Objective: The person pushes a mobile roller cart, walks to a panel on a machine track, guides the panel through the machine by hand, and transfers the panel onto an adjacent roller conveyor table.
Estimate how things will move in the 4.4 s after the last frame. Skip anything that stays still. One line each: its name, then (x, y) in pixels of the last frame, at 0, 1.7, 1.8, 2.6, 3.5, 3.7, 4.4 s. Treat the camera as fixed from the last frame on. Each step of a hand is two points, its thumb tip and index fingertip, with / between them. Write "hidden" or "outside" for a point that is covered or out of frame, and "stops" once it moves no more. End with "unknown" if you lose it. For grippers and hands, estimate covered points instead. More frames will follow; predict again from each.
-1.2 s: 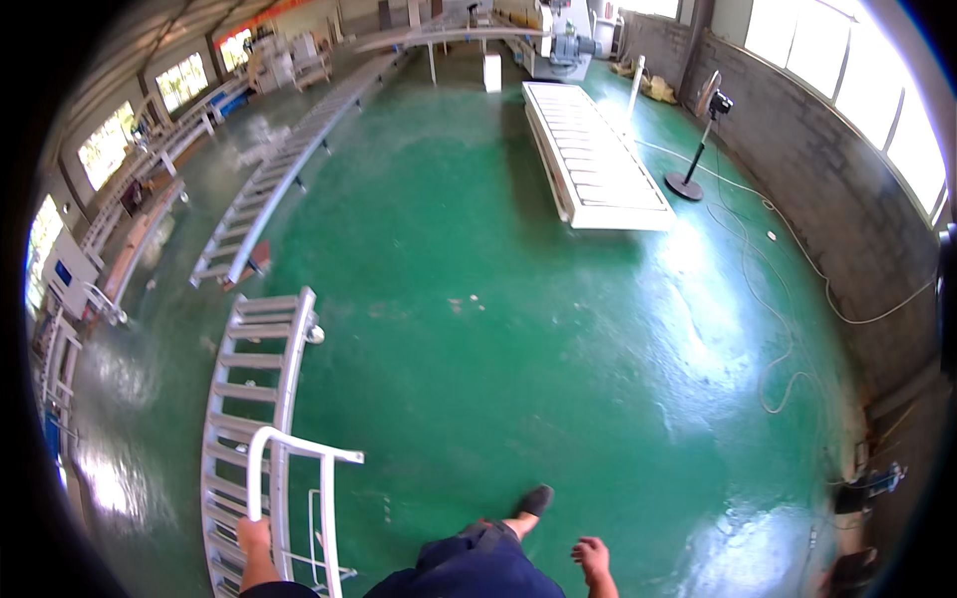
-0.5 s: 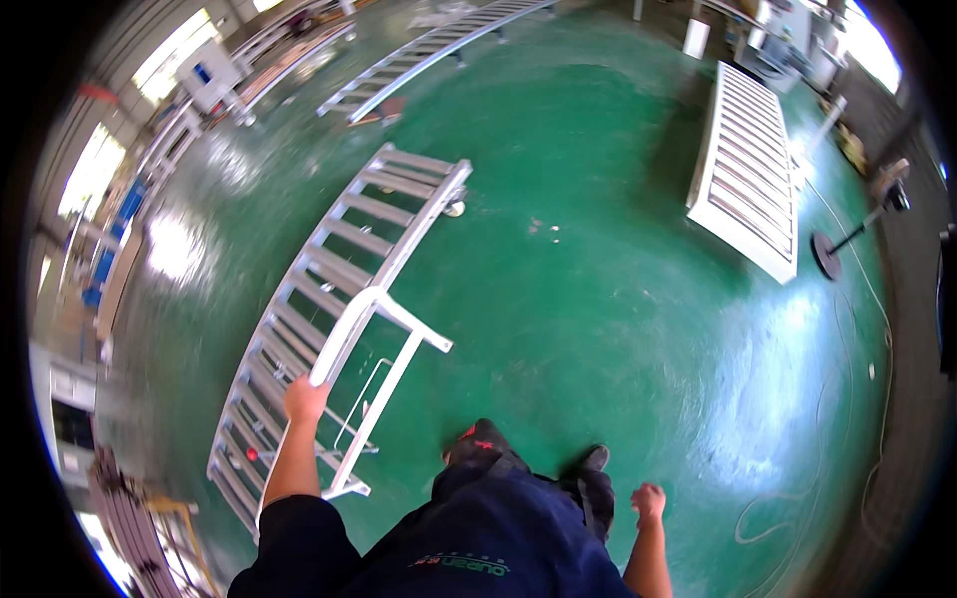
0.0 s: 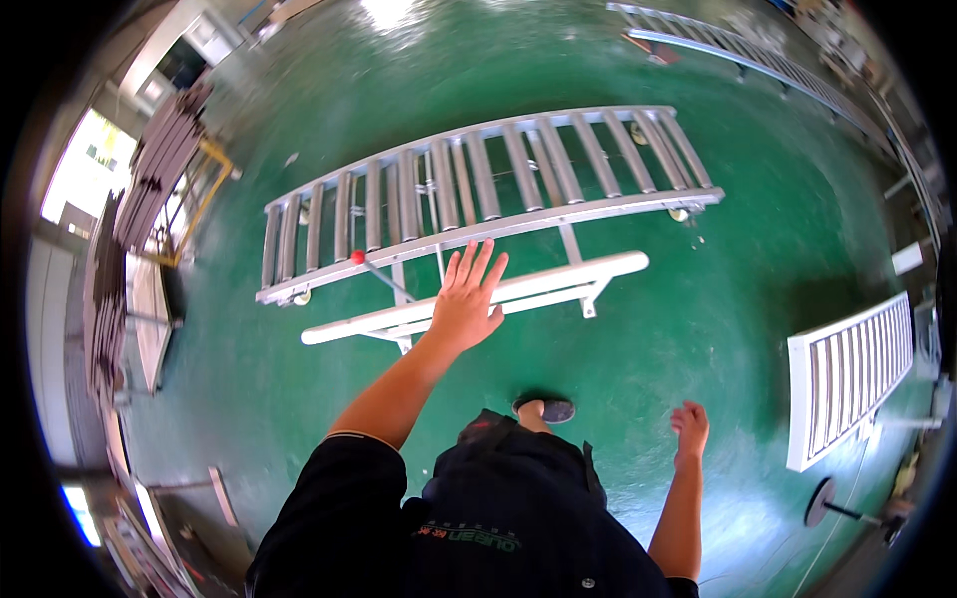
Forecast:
wheeled roller cart with white handle: (456, 187) (416, 93) (420, 84) (477, 86) (508, 90) (527, 89) (507, 75)
left hand: (498, 308)/(504, 257) (286, 248)/(297, 253) (284, 241)/(295, 246) (304, 216)/(312, 218) (328, 205)/(333, 208) (346, 187)/(350, 192) (348, 202)/(371, 208)
right hand: (684, 407)/(683, 402) (513, 172)/(514, 178) (511, 164)/(513, 169) (504, 148)/(507, 147) (519, 160)/(526, 168) (542, 139)/(548, 150) (586, 129)/(591, 136)

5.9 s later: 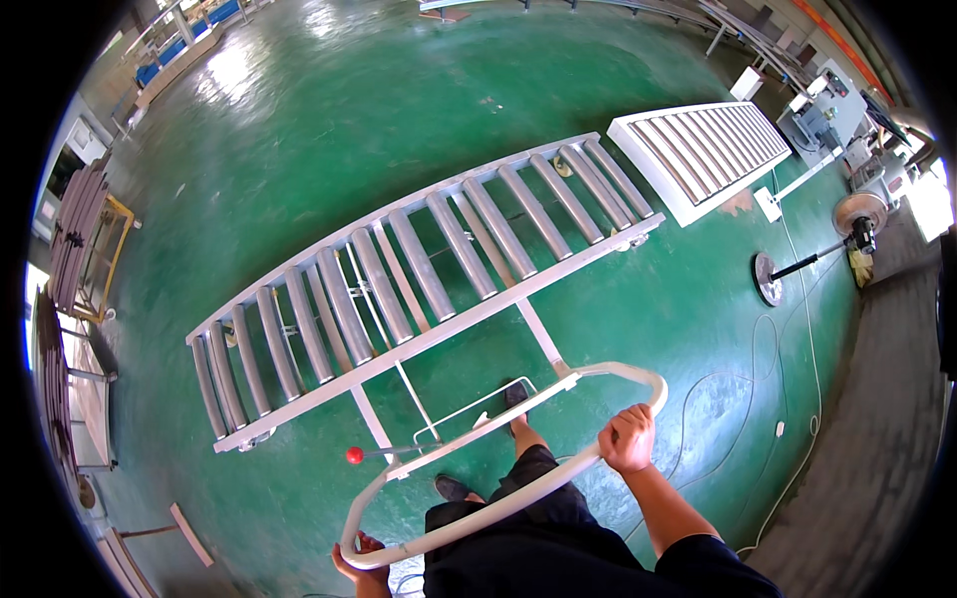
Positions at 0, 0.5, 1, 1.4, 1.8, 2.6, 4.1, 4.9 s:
wheeled roller cart with white handle: (411, 272) (348, 340) (329, 389) (555, 368) stops
left hand: (330, 545)/(351, 535) (337, 559)/(354, 547) (343, 576)/(358, 568) outside outside outside (122, 295)/(124, 297) (199, 103)/(201, 105)
right hand: (610, 428)/(615, 434) (612, 452)/(617, 460) (612, 478)/(614, 471) (498, 530)/(485, 512) outside (278, 556)/(283, 550) (164, 316)/(168, 319) (193, 190)/(192, 195)

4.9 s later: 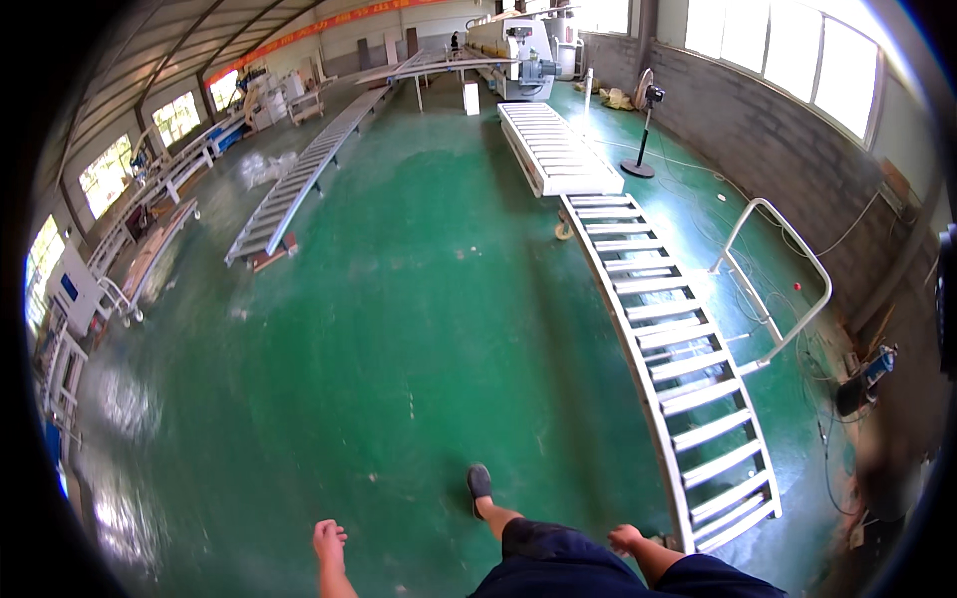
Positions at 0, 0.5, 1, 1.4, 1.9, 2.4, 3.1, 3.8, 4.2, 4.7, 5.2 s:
long pinkish-grey panel: (446, 64) (446, 64) (446, 64) (446, 64) (446, 64) (446, 64) (446, 64) (446, 64) (446, 64) (478, 55) (485, 55)
left hand: (334, 525)/(337, 524) (382, 430)/(383, 435) (381, 217)/(381, 222) (397, 184)/(396, 188) (409, 162)/(408, 165) (437, 108)/(439, 107) (444, 106)/(443, 108) (450, 94)/(448, 96) (452, 88)/(451, 89) (470, 52)/(469, 52) (465, 54)/(464, 54)
right hand: (606, 536)/(606, 542) (452, 316)/(456, 320) (514, 274)/(513, 281) (478, 203)/(479, 208) (466, 148)/(466, 150) (490, 138)/(487, 139) (479, 102)/(480, 103) (491, 84)/(491, 85) (486, 78)/(486, 79) (502, 67)/(502, 68) (510, 52)/(511, 51)

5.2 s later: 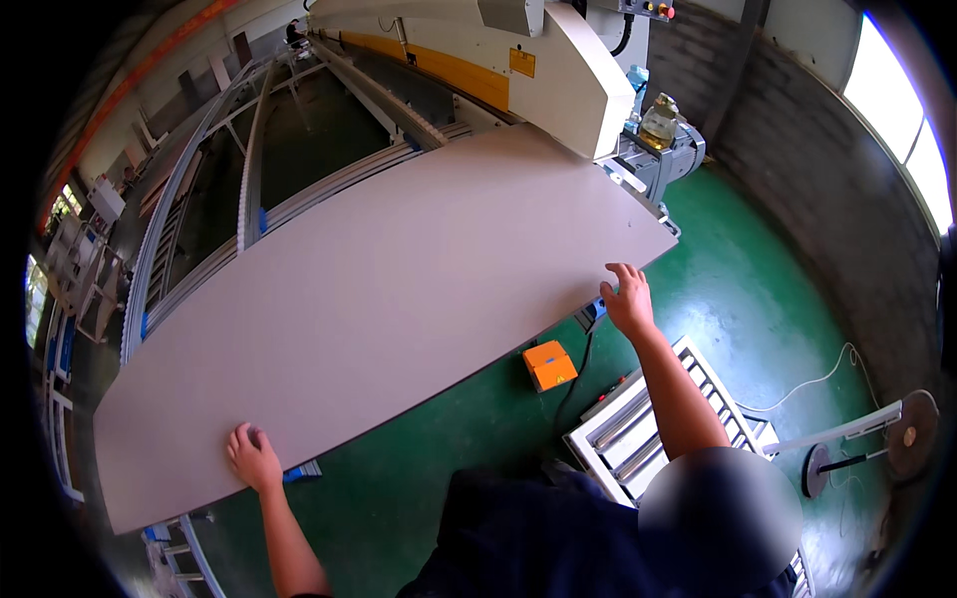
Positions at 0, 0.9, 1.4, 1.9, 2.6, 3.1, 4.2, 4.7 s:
long pinkish-grey panel: (374, 299) (391, 311) (385, 305) (363, 310) (334, 334) (329, 340) (319, 356) (313, 361)
left hand: (256, 435)/(246, 430) (260, 421)/(250, 416) (258, 424)/(248, 418) (258, 433)/(246, 427) (259, 448)/(246, 443) (260, 454)/(248, 450) (264, 459)/(252, 454) (266, 461)/(254, 456)
right hand: (608, 289)/(612, 272) (580, 253)/(587, 240) (583, 255)/(590, 242) (587, 260)/(592, 246) (592, 271)/(597, 258) (591, 274)/(595, 260) (599, 281)/(602, 269) (602, 279)/(607, 269)

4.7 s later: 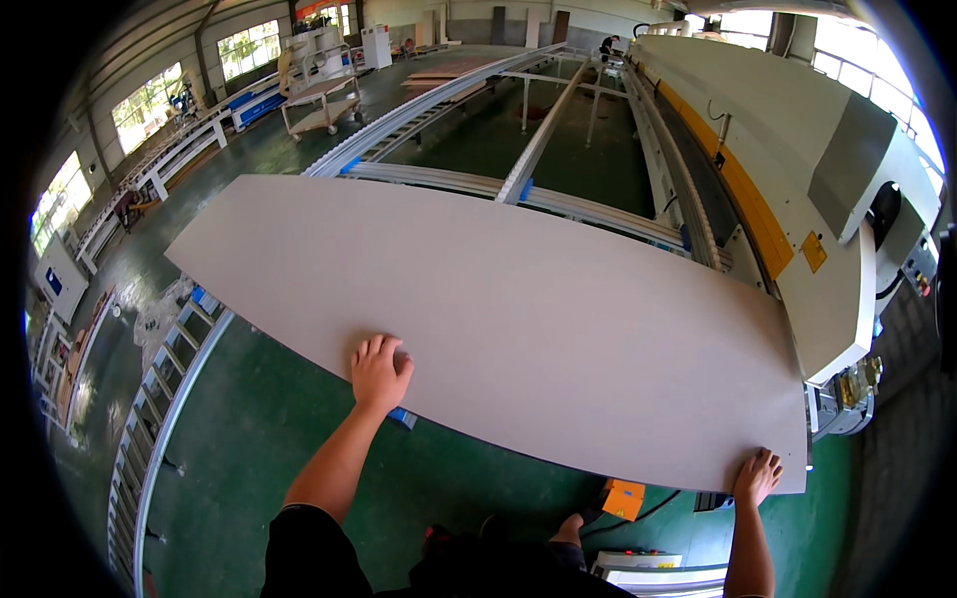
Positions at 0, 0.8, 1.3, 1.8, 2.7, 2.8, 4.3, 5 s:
long pinkish-grey panel: (516, 326) (480, 333) (515, 353) (520, 368) (637, 352) (643, 353) (652, 335) (667, 334)
left hand: (406, 359)/(399, 345) (403, 370)/(395, 357) (412, 345)/(403, 332) (420, 349)/(412, 334) (425, 328)/(420, 314) stops

